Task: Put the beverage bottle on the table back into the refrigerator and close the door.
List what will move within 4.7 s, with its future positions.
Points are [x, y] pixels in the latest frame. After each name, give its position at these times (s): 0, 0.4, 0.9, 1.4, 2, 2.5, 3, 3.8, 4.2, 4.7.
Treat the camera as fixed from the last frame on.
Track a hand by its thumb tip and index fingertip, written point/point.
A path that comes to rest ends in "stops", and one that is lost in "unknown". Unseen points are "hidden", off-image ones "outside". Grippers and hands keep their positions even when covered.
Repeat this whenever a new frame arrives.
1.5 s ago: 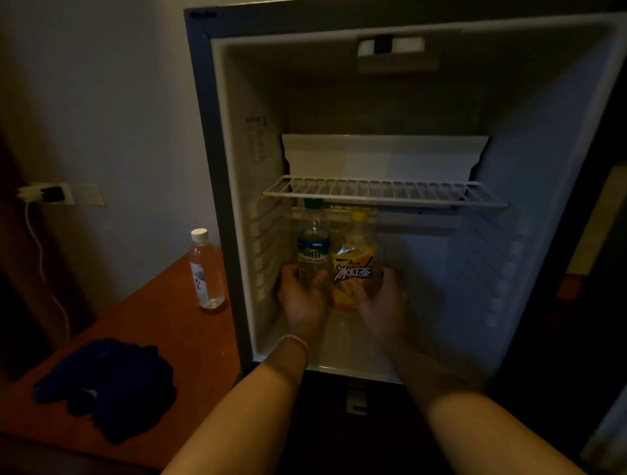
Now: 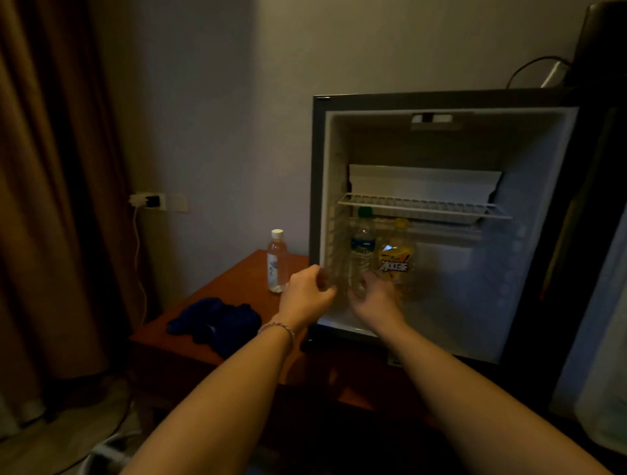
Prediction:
clear bottle with white cap: [277, 262] [277, 262] [277, 262] [278, 261] [265, 275] [286, 284] [410, 276] [447, 272] [431, 266] [428, 265]
left hand: [337, 287]/[332, 283] [256, 283]/[240, 274] [234, 274]/[221, 265] [233, 282]/[224, 269] [224, 274]/[214, 270] [258, 271]/[248, 271] [367, 275]/[356, 272] [406, 275]/[396, 276] [399, 278]/[389, 282] [403, 281]/[391, 283]
right hand: [347, 289]/[353, 280] [273, 285]/[281, 279] [263, 268]/[289, 257] [264, 266]/[287, 257] [254, 282]/[271, 270] [269, 296]/[289, 278] [392, 290]/[412, 278] [437, 284]/[448, 275] [420, 280]/[431, 269] [416, 285]/[428, 272]

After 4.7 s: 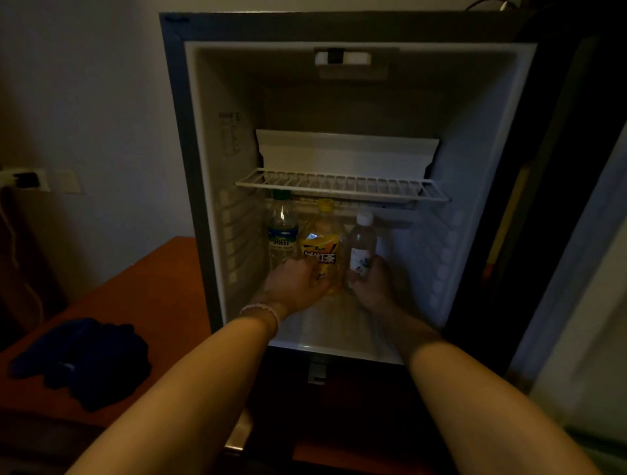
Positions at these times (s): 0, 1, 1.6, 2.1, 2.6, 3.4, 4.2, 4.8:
mini fridge door: [586, 313] [586, 313] outside outside hidden [208, 352] [316, 187] [342, 179]
left hand: [329, 276]/[316, 279] outside/[603, 220] outside outside unknown
right hand: [348, 275]/[362, 258] outside outside outside unknown

